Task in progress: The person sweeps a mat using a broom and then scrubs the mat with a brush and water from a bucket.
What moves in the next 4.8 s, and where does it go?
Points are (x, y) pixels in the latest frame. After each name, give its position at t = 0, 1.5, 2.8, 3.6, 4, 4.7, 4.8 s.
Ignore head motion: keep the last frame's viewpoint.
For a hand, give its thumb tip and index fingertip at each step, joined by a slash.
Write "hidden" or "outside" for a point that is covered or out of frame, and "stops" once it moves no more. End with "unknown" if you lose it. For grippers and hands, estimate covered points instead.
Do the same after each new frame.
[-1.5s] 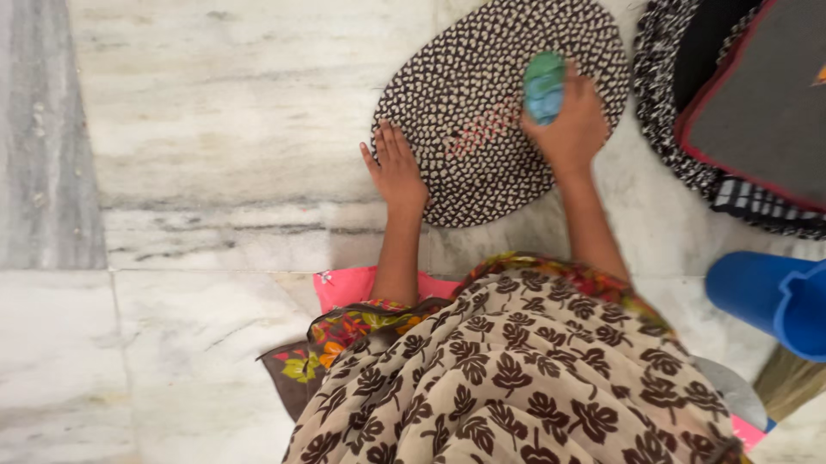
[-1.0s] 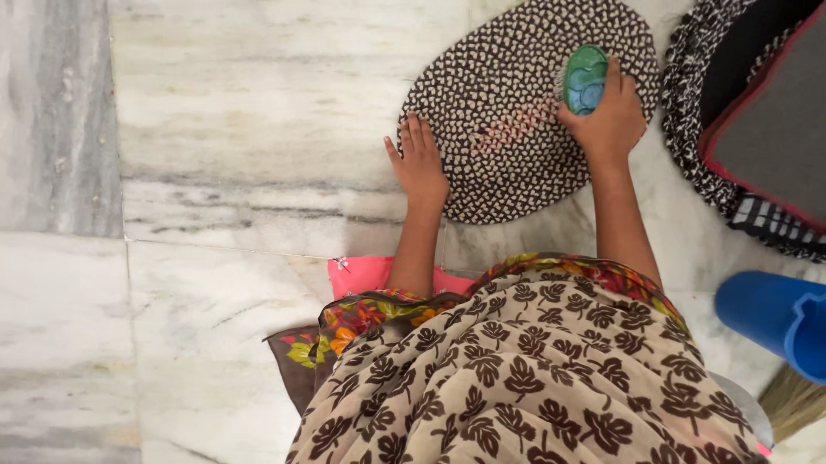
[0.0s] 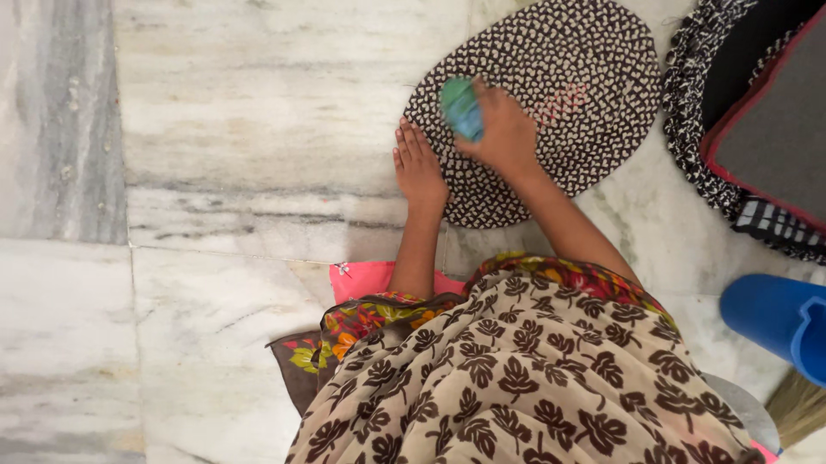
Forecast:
green and blue scrub brush: (462, 110) (541, 44) (550, 50) (541, 96) (540, 92) (614, 73) (572, 83)
left hand: (428, 161)/(410, 125) (437, 183)/(411, 135) (438, 190)/(409, 134) (431, 181)/(406, 132) (437, 189)/(408, 132) (444, 196)/(407, 131) (435, 187)/(409, 130)
right hand: (459, 141)/(478, 81) (517, 70)/(567, 20) (522, 77)/(571, 28) (519, 125)/(559, 73) (519, 122)/(561, 68) (567, 102)/(620, 58) (541, 115)/(594, 59)

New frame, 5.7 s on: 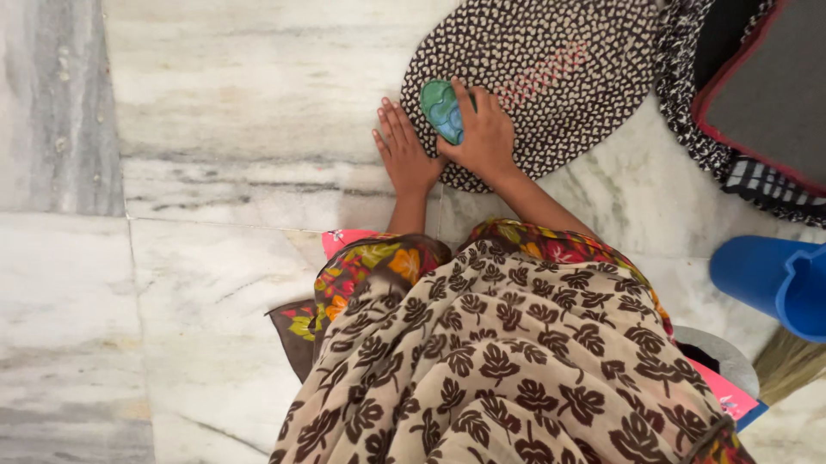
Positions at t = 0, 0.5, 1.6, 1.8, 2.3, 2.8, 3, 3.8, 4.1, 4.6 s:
green and blue scrub brush: (443, 112) (493, 49) (479, 16) (438, 58) (538, 46) (568, 47) (568, 47) (498, 27) (582, 16) (514, 31)
left hand: (447, 141)/(391, 99) (457, 142)/(405, 101) (463, 148)/(409, 99) (462, 149)/(407, 99) (464, 145)/(417, 103) (107, 86)/(158, 63) (211, 7)/outside (453, 151)/(425, 71) (450, 144)/(421, 80) (454, 157)/(419, 79)
right hand: (441, 137)/(454, 79) (484, 76)/(514, 20) (469, 49)/outside (440, 84)/(460, 25) (525, 72)/(584, 2) outside outside (479, 69)/outside (554, 50)/outside (492, 71)/(528, 7)

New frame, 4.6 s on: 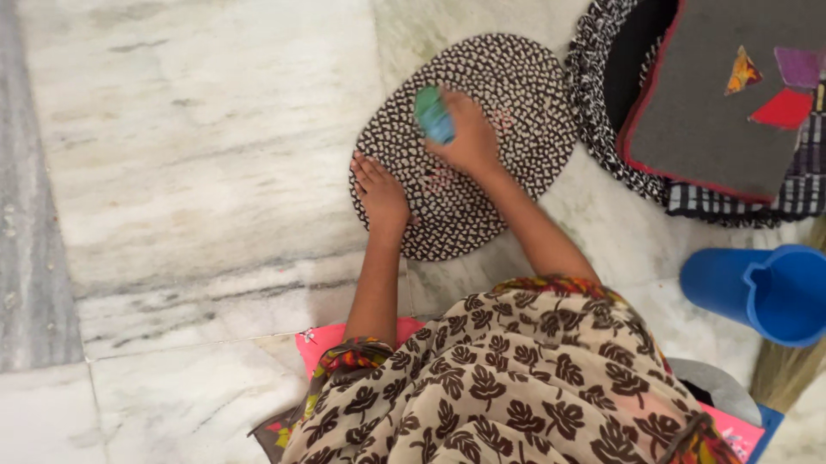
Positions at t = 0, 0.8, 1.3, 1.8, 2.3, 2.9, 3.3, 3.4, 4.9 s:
green and blue scrub brush: (434, 115) (481, 112) (520, 86) (512, 95) (476, 116) (491, 150) (541, 108) (501, 143) (510, 93)
oval braided brown and cream mat: (463, 146) (463, 146) (463, 146) (442, 144) (417, 156) (415, 163) stops
left hand: (413, 221)/(367, 160) (408, 217)/(356, 156) (496, 238)/(479, 162) (460, 209)/(463, 168) (435, 197)/(429, 180) (486, 210)/(442, 158) (485, 220)/(438, 162) (487, 217)/(431, 159) (474, 217)/(419, 168)
right hand: (428, 144)/(445, 89) (470, 139)/(492, 86) (500, 111)/(538, 61) (494, 118)/(528, 70) (462, 141)/(492, 89) (481, 175)/(498, 120) (522, 138)/(548, 82) (495, 171)/(510, 119) (499, 120)/(521, 63)

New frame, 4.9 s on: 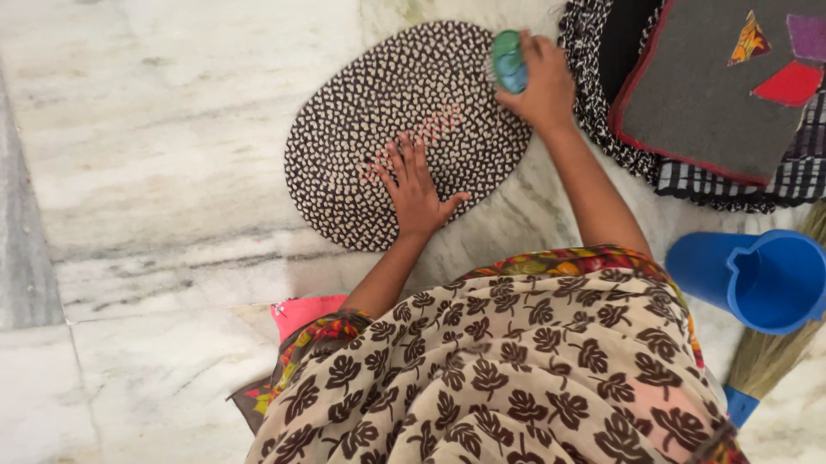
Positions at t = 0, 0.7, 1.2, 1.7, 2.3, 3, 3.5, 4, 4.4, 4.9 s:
green and blue scrub brush: (508, 62) (490, 40) (510, 30) (488, 30) (416, 59) (381, 63) (459, 53) (489, 57) (461, 78) (418, 123)
left hand: (469, 193)/(414, 142) (467, 178)/(412, 140) (472, 179)/(410, 140) (463, 176)/(400, 137) (425, 144)/(361, 116) (416, 151)/(351, 113) (410, 150)/(343, 113) stops
right hand: (498, 94)/(522, 33) (484, 72)/(509, 10) (497, 61)/outside (473, 60)/(509, 6) (409, 88)/(431, 28) (381, 89)/(394, 45) (446, 77)/(477, 27) (471, 81)/(508, 33) (453, 100)/(480, 60) (413, 148)/(425, 97)

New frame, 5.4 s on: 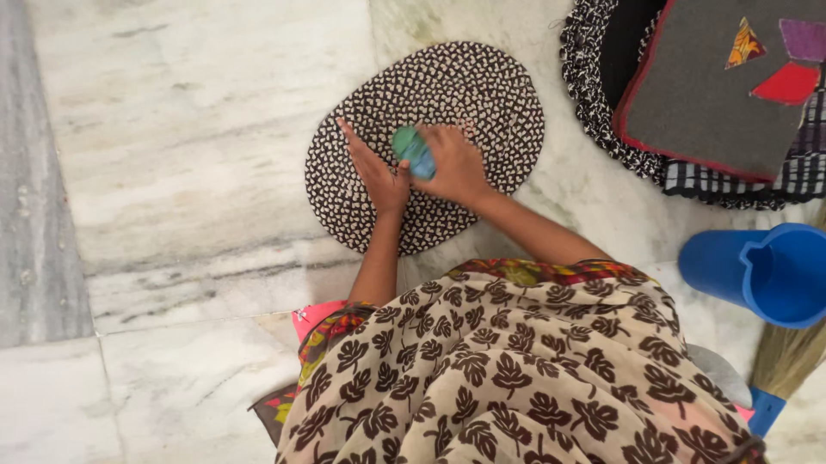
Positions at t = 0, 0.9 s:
green and blue scrub brush: (414, 152) (525, 84)
right hand: (412, 176)/(423, 129) (509, 103)/(547, 60)

